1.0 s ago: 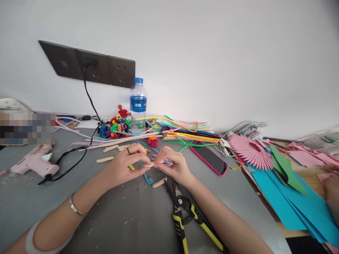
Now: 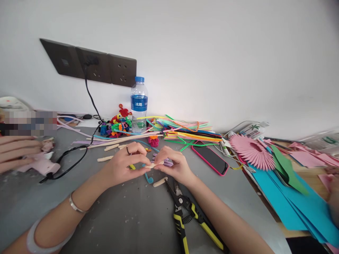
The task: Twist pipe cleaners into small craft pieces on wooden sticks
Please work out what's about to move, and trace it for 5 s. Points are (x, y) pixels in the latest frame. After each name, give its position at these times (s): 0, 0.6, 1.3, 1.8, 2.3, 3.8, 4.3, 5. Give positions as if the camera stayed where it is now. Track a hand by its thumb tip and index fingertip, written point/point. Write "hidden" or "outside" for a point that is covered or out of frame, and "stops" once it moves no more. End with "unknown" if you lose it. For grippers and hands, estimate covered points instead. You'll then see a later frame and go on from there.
left hand: (148, 164)/(150, 167) (150, 168)/(149, 168) (150, 167)/(149, 167) (151, 171)/(149, 169) (150, 171)/(150, 169) (150, 167)/(150, 168) stops

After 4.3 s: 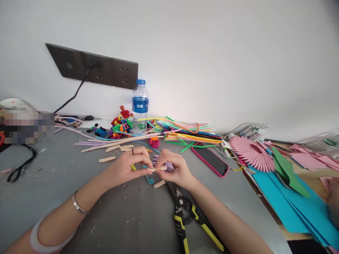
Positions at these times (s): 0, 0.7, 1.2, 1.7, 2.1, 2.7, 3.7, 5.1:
cream twisted pipe cleaner piece: (157, 169) (157, 166) (158, 166) (158, 165) (158, 165) (158, 163) (158, 164) (158, 159)
left hand: (152, 170)/(151, 170) (152, 168)/(153, 163) (150, 167)/(157, 165) (150, 165)/(156, 157) (149, 163)/(156, 152) (149, 164)/(154, 157) (150, 161)/(153, 163) (148, 159)/(150, 162)
right hand: (155, 169)/(157, 172) (155, 165)/(158, 168) (156, 165)/(159, 167) (156, 165)/(159, 168) (156, 165)/(158, 166) (156, 162)/(159, 165) (156, 166)/(155, 163) (159, 160)/(158, 158)

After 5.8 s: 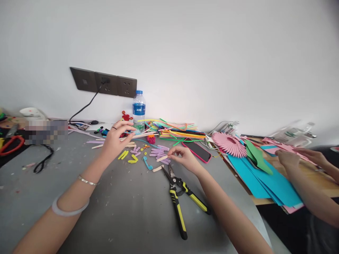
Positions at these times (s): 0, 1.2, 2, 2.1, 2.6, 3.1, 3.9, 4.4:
cream twisted pipe cleaner piece: (162, 158) (156, 165) stops
cream pipe cleaner piece: (97, 147) hidden (107, 141) (102, 134) (122, 138) (134, 147) (133, 146) (132, 150)
left hand: (133, 133)/(135, 132) (114, 149)/(115, 148) (108, 142)/(104, 143) (102, 136)/(97, 137) (128, 140)/(125, 139) (136, 149)/(136, 148) (134, 146)/(135, 144) (134, 146)/(132, 145)
right hand: (168, 156)/(168, 157) (181, 191)/(175, 188) (166, 193)/(160, 193) (165, 192)/(158, 190) (157, 160)/(152, 156) (136, 148)/(136, 150) (132, 148)/(136, 147) (132, 148)/(136, 147)

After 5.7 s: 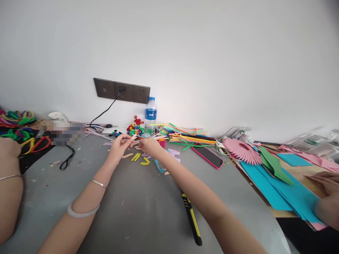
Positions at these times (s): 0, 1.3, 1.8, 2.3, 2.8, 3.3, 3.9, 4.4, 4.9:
black and yellow cutters: (188, 202) (188, 202) (188, 202) (188, 202) (188, 202) (188, 202) (195, 195) (212, 183) (208, 179)
cream twisted pipe cleaner piece: (168, 167) (168, 167) (168, 167) (168, 167) (168, 167) (168, 167) (168, 167) (172, 167) (137, 145)
cream folded pipe cleaner piece: (167, 173) (167, 173) (167, 173) (167, 173) (167, 173) (167, 173) (167, 173) (172, 170) (137, 146)
cream pipe cleaner piece: (132, 138) (140, 141) (141, 141) (140, 141) (136, 143) hidden hidden hidden hidden
left hand: (135, 138)/(131, 139) (141, 144)/(137, 145) (141, 144)/(137, 146) (141, 144)/(137, 146) (132, 139)/(134, 142) (125, 148)/(130, 149) (168, 175)/(169, 174) (167, 170)/(169, 168) (135, 149)/(136, 149)
right hand: (141, 148)/(139, 149) (142, 139)/(143, 141) (143, 141)/(145, 141) (143, 142)/(143, 140) (145, 144)/(144, 144) (185, 186)/(185, 171) (189, 199)/(191, 176) (203, 184)/(209, 167) (201, 180)/(205, 163)

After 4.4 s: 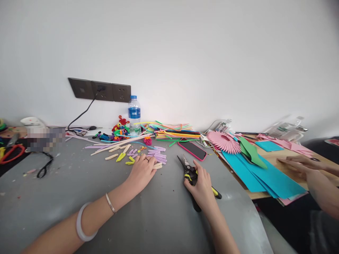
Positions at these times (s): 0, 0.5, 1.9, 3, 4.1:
cream twisted pipe cleaner piece: (157, 164) (120, 145) hidden hidden hidden
cream folded pipe cleaner piece: (158, 167) (120, 147) hidden hidden hidden
left hand: (153, 167)/(155, 165) (118, 150)/(120, 150) (114, 145)/(112, 146) (109, 137)/(106, 138) (125, 138)/(124, 141)
right hand: (188, 177)/(192, 161) (186, 173)/(189, 157) (186, 172)/(188, 157) (128, 138)/(126, 131) (125, 140)/(127, 141)

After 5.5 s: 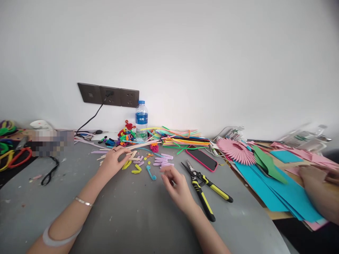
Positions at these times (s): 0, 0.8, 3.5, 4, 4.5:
left hand: (130, 154)/(131, 154) (89, 210)/(95, 195) unknown
right hand: (163, 175)/(160, 174) (169, 222)/(169, 195) unknown

